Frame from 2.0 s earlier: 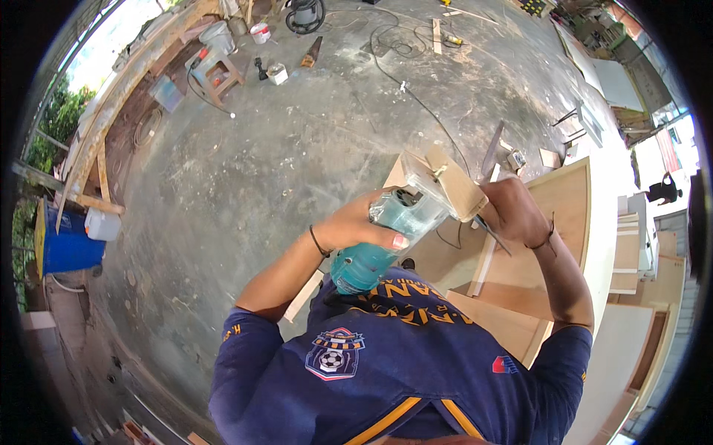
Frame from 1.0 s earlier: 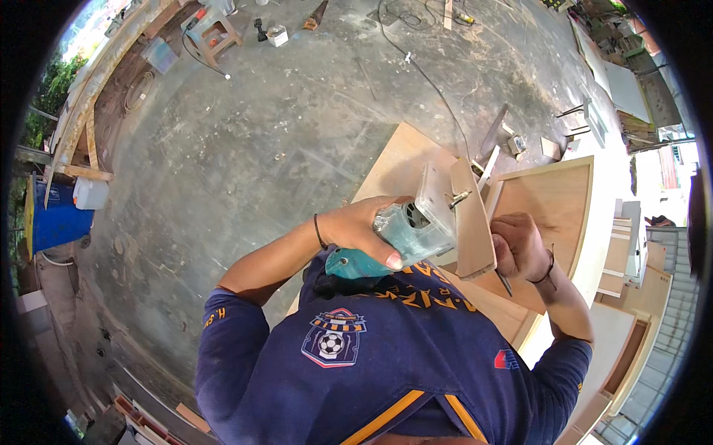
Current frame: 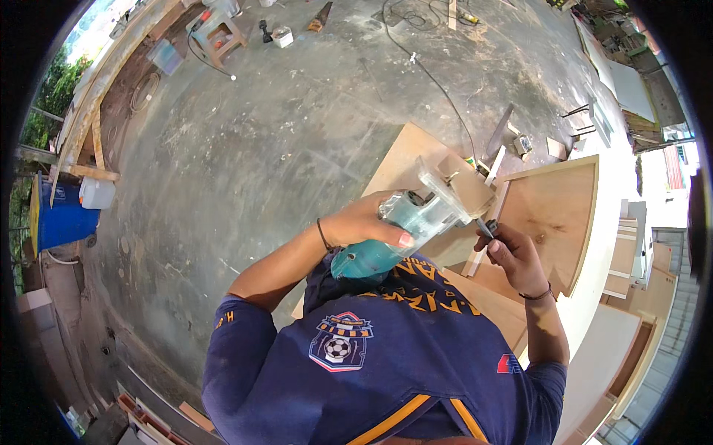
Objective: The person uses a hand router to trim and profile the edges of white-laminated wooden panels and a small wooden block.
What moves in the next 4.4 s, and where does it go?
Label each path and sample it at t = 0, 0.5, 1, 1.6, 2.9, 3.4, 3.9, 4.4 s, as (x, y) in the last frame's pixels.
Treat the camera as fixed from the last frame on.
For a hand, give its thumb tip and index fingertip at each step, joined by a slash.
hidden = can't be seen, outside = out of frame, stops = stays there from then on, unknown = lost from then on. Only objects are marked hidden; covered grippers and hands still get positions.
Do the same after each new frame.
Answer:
left hand: (409, 243)/(424, 209) (418, 244)/(431, 219) (412, 253)/(430, 215) (413, 256)/(431, 215) stops
right hand: (490, 242)/(479, 237) (497, 237)/(481, 238) (495, 243)/(483, 246) (495, 246)/(495, 262) (496, 249)/(491, 257) (496, 247)/(494, 258) (497, 247)/(482, 242) (498, 249)/(481, 242)

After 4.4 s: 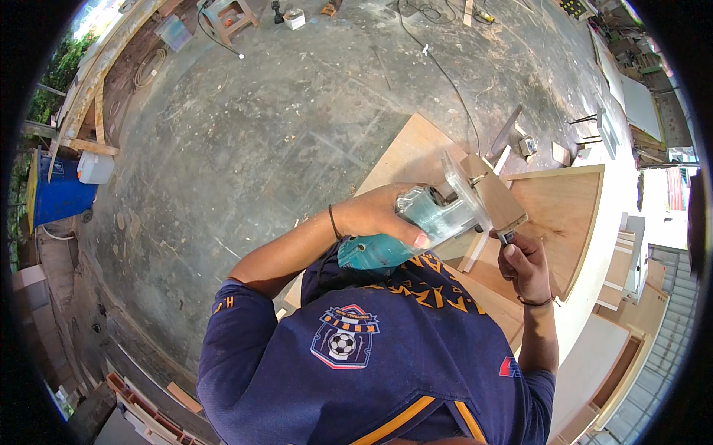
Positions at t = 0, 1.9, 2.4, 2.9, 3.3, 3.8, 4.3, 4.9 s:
teal hand router with wooden guide fence: (417, 225) (417, 225) (418, 225) (416, 230) (416, 232) (416, 232) (414, 235) (419, 240)
left hand: (422, 249)/(441, 205) (426, 243)/(441, 212) (424, 248)/(441, 211) (422, 253)/(439, 215) (422, 255)/(439, 217) (422, 255)/(438, 216) (422, 254)/(439, 221) (418, 268)/(439, 225)
right hand: (507, 244)/(490, 237) (510, 224)/(501, 231) (508, 227)/(496, 230) (507, 246)/(495, 235) (503, 252)/(493, 254) unknown

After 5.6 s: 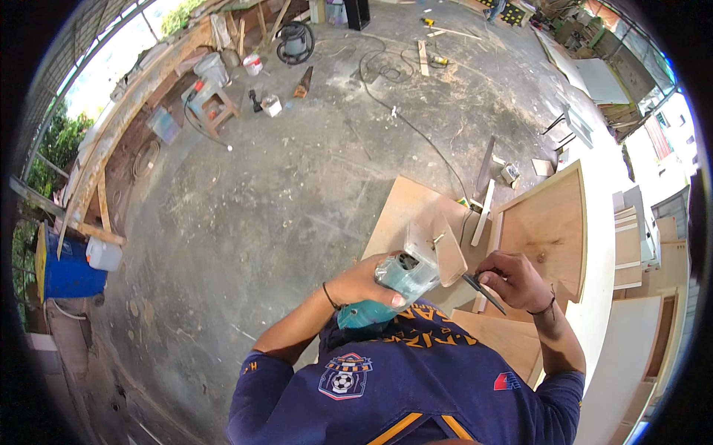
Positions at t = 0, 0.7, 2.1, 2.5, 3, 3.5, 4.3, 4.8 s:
teal hand router with wooden guide fence: (401, 280) (413, 278) (405, 263) (402, 262) (406, 255) (384, 256) (390, 260) (391, 264)
left hand: (403, 305)/(417, 267) (410, 312)/(412, 260) (410, 295)/(405, 243) (408, 293)/(401, 239) (397, 289)/(403, 244) (382, 237)/(396, 238) (400, 231)/(413, 232) (403, 236)/(416, 232)
right hand: (479, 280)/(481, 275) (464, 266)/(462, 274) (451, 242)/(445, 254) (449, 239)/(449, 255) (453, 255)/(442, 221) (440, 221)/(425, 209) (463, 251)/(452, 229) (463, 258)/(453, 235)

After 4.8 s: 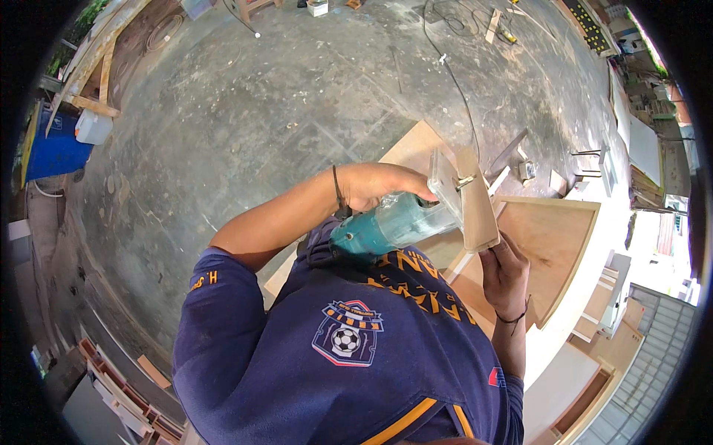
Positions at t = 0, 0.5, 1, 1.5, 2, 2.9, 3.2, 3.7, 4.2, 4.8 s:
teal hand router with wooden guide fence: (405, 221) (406, 228) (407, 225) (401, 218) (393, 181) (414, 95) (425, 44) (416, 66) (411, 92) (411, 76)
left hand: (434, 198)/(444, 197) (434, 204)/(445, 209) (427, 199)/(441, 207) (409, 202)/(426, 203) (392, 187)/(414, 160) (394, 91)/(404, 103) (382, 64)/(389, 73) (277, 41)/(284, 51) outside/(312, 4) outside
right hand: (481, 249)/(483, 221) (480, 257)/(485, 229) (477, 258)/(483, 229) (470, 251)/(478, 221) (507, 218)/(484, 189) (448, 96)/(441, 105) (444, 53)/(435, 54) (430, 75)/(433, 75) (429, 97)/(426, 95) (434, 75)/(425, 81)

